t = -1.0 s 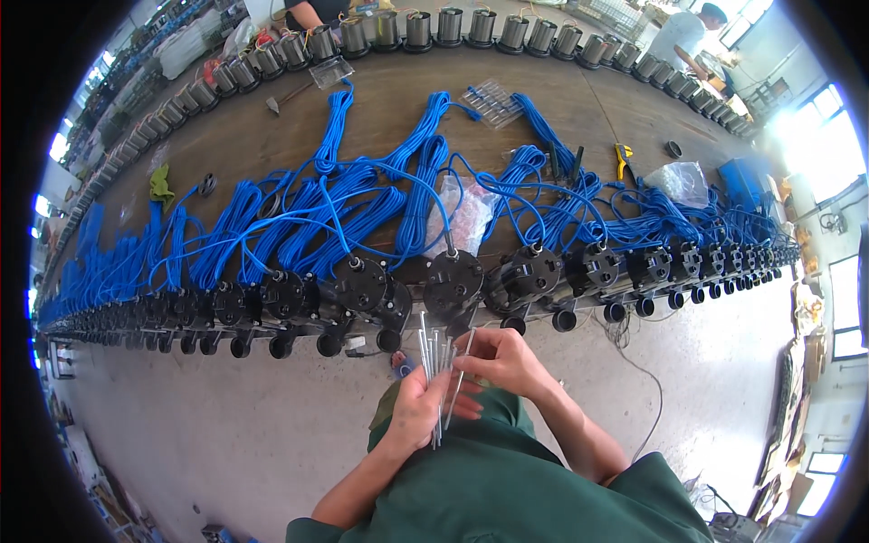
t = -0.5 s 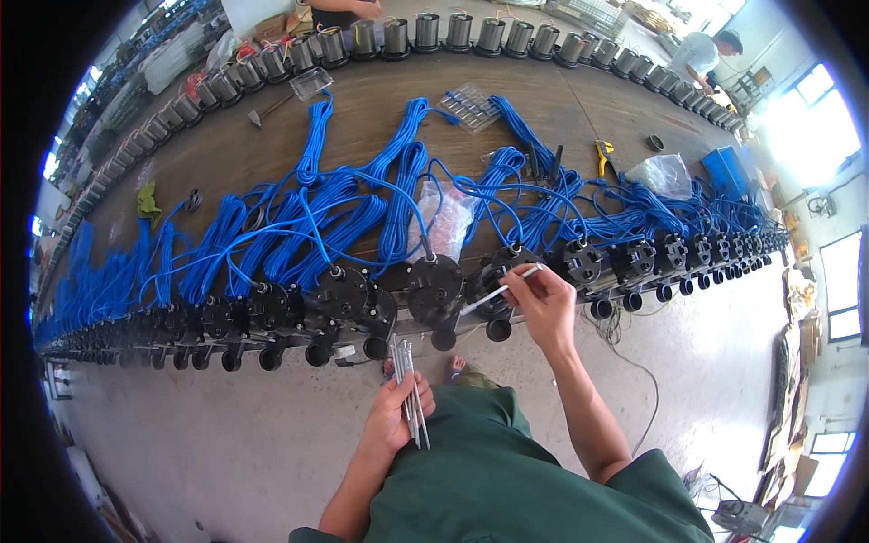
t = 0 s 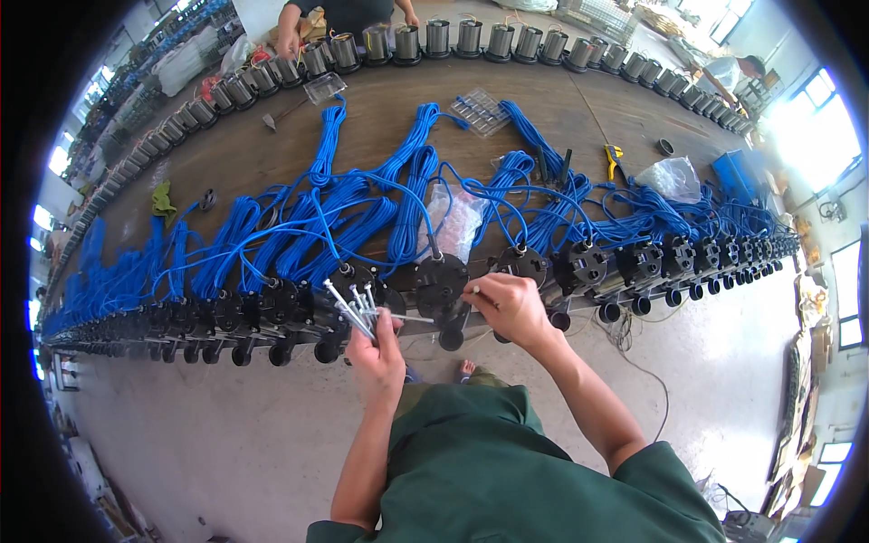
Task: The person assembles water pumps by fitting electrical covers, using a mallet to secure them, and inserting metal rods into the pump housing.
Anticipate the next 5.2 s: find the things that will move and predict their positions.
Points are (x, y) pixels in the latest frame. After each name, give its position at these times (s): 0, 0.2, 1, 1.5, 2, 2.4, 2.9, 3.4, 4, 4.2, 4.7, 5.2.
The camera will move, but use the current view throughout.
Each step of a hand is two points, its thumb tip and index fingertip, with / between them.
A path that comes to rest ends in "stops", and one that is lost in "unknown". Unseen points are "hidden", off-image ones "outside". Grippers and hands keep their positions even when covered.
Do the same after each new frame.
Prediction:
bunch of long metal rods: (363, 314) (371, 303) (356, 342) (469, 358) (472, 346) (460, 318) (461, 300) (476, 301) (451, 313) (476, 299) (436, 331) (442, 349)
pair of silver metal rods: hidden hidden hidden (483, 372) (578, 296) (564, 269) (555, 285) (555, 223) hidden hidden hidden hidden
long silver metal rod: hidden hidden hidden hidden hidden hidden hidden hidden hidden hidden (539, 232) (498, 246)
left hand: (386, 314)/(391, 317) (391, 305)/(392, 304) (376, 341)/(384, 338) (479, 366)/(489, 357) (471, 338)/(481, 342) (463, 303)/(473, 308) (479, 292)/(478, 296) (480, 308)/(476, 301) (459, 296)/(470, 285) (479, 290)/(494, 275) (443, 330)/(464, 334) (447, 354)/(467, 348)
right hand: (470, 298)/(475, 292) (468, 305)/(473, 290) (477, 352)/(480, 340) (482, 357)/(486, 356) (584, 285)/(583, 281) (563, 268)/(567, 260) (557, 284)/(557, 275) (547, 227)/(548, 220) (528, 249)/(537, 231) (514, 313)/(516, 294) (528, 234)/(530, 230) (494, 241)/(498, 240)

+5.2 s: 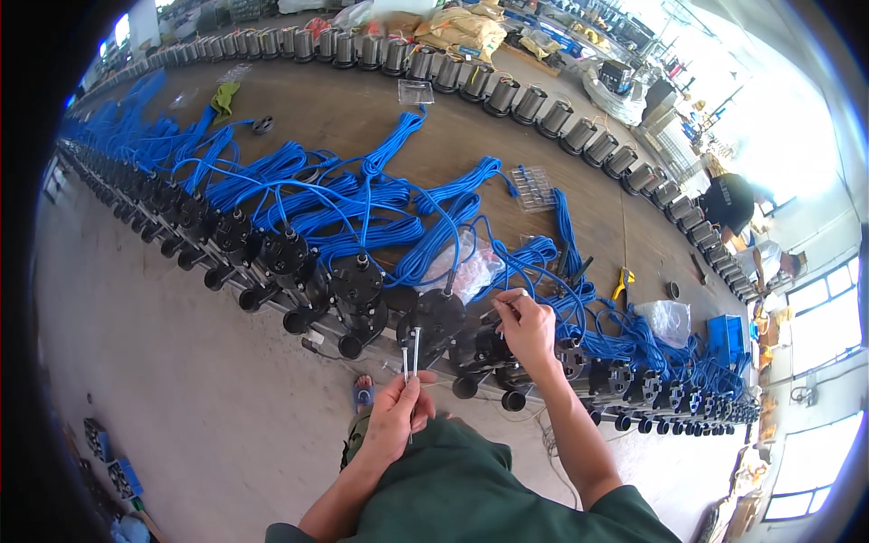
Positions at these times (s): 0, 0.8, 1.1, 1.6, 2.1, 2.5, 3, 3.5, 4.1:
bunch of long metal rods: (410, 373) (468, 358) (544, 354) (537, 295) (519, 316) (517, 318) (528, 328) (600, 422) (675, 506)
long silver metal rod: hidden hidden (557, 351) (611, 338) (575, 326) (566, 339) (582, 354) hidden hidden
left hand: (412, 379)/(432, 383) (472, 361)/(484, 363) (553, 355)/(560, 357) (549, 302)/(538, 304) (533, 318)/(526, 324) (532, 323)/(527, 325) (539, 334)/(533, 336) (606, 416)/(592, 429) (666, 508)/(659, 515)
right hand: (498, 303)/(502, 304) (508, 369)/(514, 349) (555, 384)/(559, 378) (606, 335)/(600, 335) (573, 331)/(570, 333) (562, 341)/(560, 344) (583, 364)/(589, 352) (629, 403)/(619, 397) (689, 504)/(684, 503)

